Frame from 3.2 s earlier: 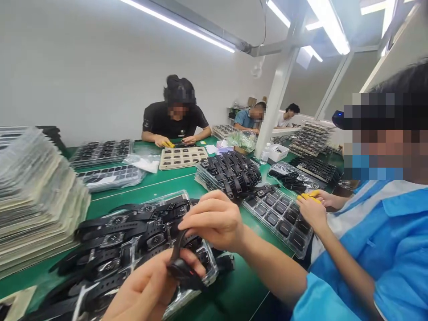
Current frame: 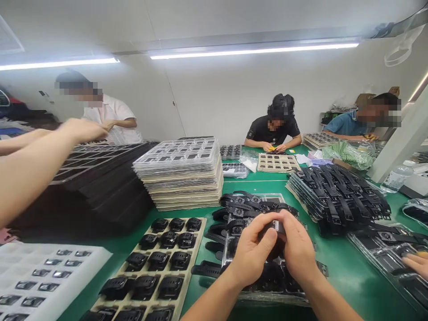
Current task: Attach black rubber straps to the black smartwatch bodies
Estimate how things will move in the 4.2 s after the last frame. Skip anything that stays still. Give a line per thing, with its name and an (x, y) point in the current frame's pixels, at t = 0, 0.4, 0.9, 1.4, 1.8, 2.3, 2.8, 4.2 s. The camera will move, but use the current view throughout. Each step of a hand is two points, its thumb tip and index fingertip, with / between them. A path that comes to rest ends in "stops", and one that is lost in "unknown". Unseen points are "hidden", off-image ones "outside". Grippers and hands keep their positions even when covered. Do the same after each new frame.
black smartwatch with rubber strap: (276, 234) (275, 236) (277, 241) (282, 258) (289, 265) (290, 260) (292, 251) (284, 248)
left hand: (275, 229)/(283, 217) (285, 237)/(288, 222) (280, 231)/(286, 222) (293, 240)/(284, 256) (293, 242)/(300, 267) (293, 239)/(301, 260) (295, 241)/(297, 257) (284, 238)/(294, 252)
right hand: (283, 215)/(270, 217) (285, 219)/(277, 216) (284, 219)/(276, 209) (285, 221)/(285, 231) (298, 202)/(294, 208) (300, 199)/(296, 204) (304, 201)/(297, 204) (289, 218)/(301, 215)

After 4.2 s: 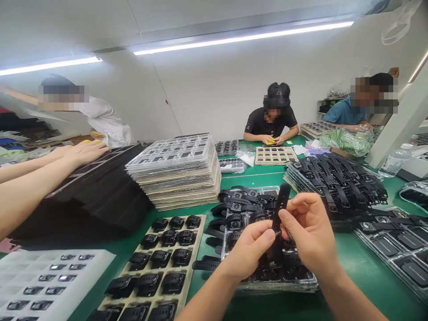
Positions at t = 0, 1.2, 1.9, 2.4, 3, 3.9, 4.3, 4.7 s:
black smartwatch with rubber strap: (276, 241) (273, 228) (273, 225) (256, 224) (274, 230) (276, 227) (272, 231) (275, 231)
left hand: (276, 231)/(288, 243) (273, 237)/(276, 216) (269, 235)/(278, 229) (251, 220)/(251, 221) (277, 252)/(268, 215) (273, 234)/(273, 223) (277, 244)/(275, 231) (277, 243)/(275, 227)
right hand: (281, 211)/(293, 207) (274, 211)/(272, 216) (274, 213)/(270, 219) (262, 231)/(255, 207) (278, 227)/(275, 229) (284, 225)/(280, 221) (288, 237)/(274, 215) (292, 229)/(281, 231)

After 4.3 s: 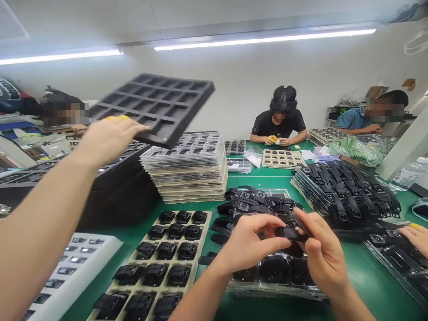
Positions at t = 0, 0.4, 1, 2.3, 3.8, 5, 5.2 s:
black smartwatch with rubber strap: (290, 232) (292, 232) (286, 227) (278, 220) (276, 200) stops
left hand: (290, 245)/(288, 233) (290, 244)/(288, 229) (292, 239)/(287, 215) (278, 221)/(276, 211) (250, 212)/(256, 213) (220, 204)/(226, 210) (219, 206)/(226, 211)
right hand: (303, 239)/(291, 216) (307, 231)/(295, 232) (298, 225)/(289, 223) (285, 218)/(279, 214) (303, 193)/(301, 189) (260, 193)/(261, 188) (258, 189)/(261, 187)

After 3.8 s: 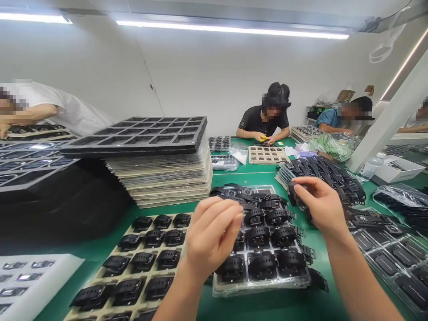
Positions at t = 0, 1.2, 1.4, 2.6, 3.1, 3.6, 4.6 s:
black smartwatch with rubber strap: (258, 196) (251, 195) (253, 196) (243, 229) (264, 241) (262, 228) (258, 212)
left hand: (238, 215)/(246, 216) (205, 210)/(212, 216) (205, 212)/(213, 218) (225, 209)/(235, 213) (267, 235)/(258, 246) (272, 233)/(270, 214) (241, 206)/(257, 200)
right hand: (289, 190)/(287, 187) (246, 191)/(248, 186) (244, 187)/(247, 185) (269, 224)/(257, 209) unknown

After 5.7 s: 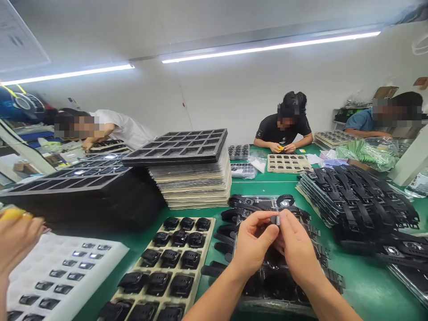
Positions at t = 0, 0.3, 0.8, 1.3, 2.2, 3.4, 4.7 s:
black smartwatch with rubber strap: (278, 228) (279, 232) (277, 232) (286, 260) (296, 260) (283, 229) (280, 231)
left hand: (279, 226)/(277, 216) (286, 231)/(280, 219) (277, 226)/(279, 218) (290, 230)/(288, 247) (298, 244)/(302, 258) (275, 234)/(282, 228) (279, 237)/(278, 221)
right hand: (278, 212)/(280, 231) (279, 212)/(278, 227) (280, 216)/(271, 210) (290, 211)/(289, 221) (302, 197)/(299, 204) (283, 214)/(272, 215) (282, 225)/(279, 225)

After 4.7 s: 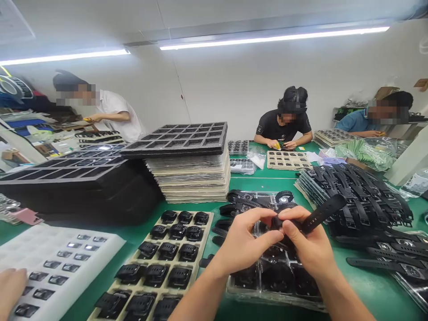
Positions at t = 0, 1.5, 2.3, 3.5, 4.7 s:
black smartwatch with rubber strap: (281, 226) (290, 224) (283, 222) (286, 217) (278, 221)
left hand: (280, 232)/(279, 216) (288, 238)/(285, 223) (281, 228)/(280, 216) (281, 214)/(266, 207) (283, 223)/(274, 211)
right hand: (283, 220)/(280, 220) (300, 223)/(293, 210) (292, 218)/(285, 221) (292, 211)/(284, 214) (287, 219)/(280, 213)

